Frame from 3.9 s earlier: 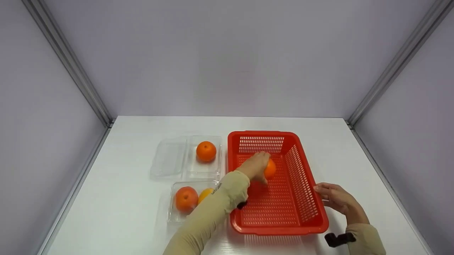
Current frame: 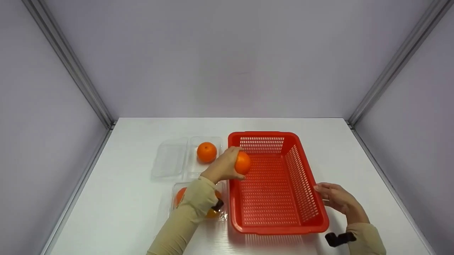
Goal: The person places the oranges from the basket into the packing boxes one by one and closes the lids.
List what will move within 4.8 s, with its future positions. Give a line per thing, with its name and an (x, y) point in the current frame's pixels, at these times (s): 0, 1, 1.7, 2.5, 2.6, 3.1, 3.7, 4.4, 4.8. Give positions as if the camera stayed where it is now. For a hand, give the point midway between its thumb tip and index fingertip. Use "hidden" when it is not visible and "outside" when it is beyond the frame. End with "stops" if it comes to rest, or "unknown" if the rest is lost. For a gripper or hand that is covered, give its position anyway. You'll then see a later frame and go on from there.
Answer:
orange: (240, 163) (228, 159) (220, 158) (212, 159) (211, 159) (208, 159) (204, 158) stops
left hand: (245, 162) (233, 158) (225, 158) (217, 160) (216, 159) (212, 159) (208, 158) (205, 158) (204, 158)

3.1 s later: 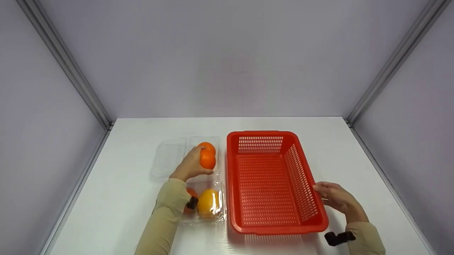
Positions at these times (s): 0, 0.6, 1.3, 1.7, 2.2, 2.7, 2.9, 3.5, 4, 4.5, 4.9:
orange: (206, 159) (203, 158) (201, 157) (201, 158) (201, 161) (202, 164) (197, 168) (187, 172) stops
left hand: (211, 159) (207, 158) (204, 158) (203, 157) (204, 158) (204, 161) (199, 163) (183, 163) (166, 168) (150, 177) (138, 184)

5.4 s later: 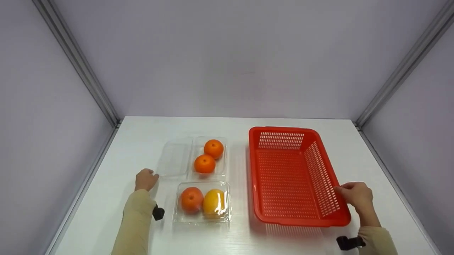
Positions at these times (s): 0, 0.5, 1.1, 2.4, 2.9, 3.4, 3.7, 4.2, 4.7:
clear plastic clamshell box: (193, 158) (193, 158) (193, 158) (192, 156) (194, 154) (197, 153) (198, 153) (202, 154) (207, 154)
left hand: (157, 172) (159, 172) (159, 171) (153, 162) (158, 152) (168, 147) (171, 147) (179, 145) (190, 145)
right hand: (338, 187) (333, 180) (296, 175) (250, 168) (240, 169) (233, 172) (230, 170) stops

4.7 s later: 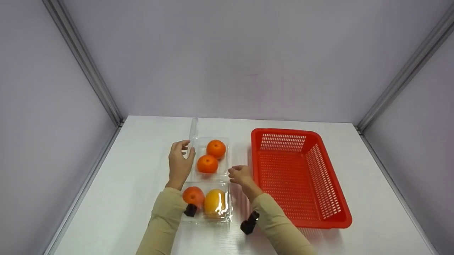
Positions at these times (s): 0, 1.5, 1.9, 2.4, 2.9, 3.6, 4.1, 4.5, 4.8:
left hand: (193, 144) (219, 158) (220, 160) (221, 164) (223, 167) (223, 168) (223, 169) (219, 166) (215, 160)
right hand: (231, 168) (230, 168) (230, 169) (229, 168) (226, 171) (225, 174) stops

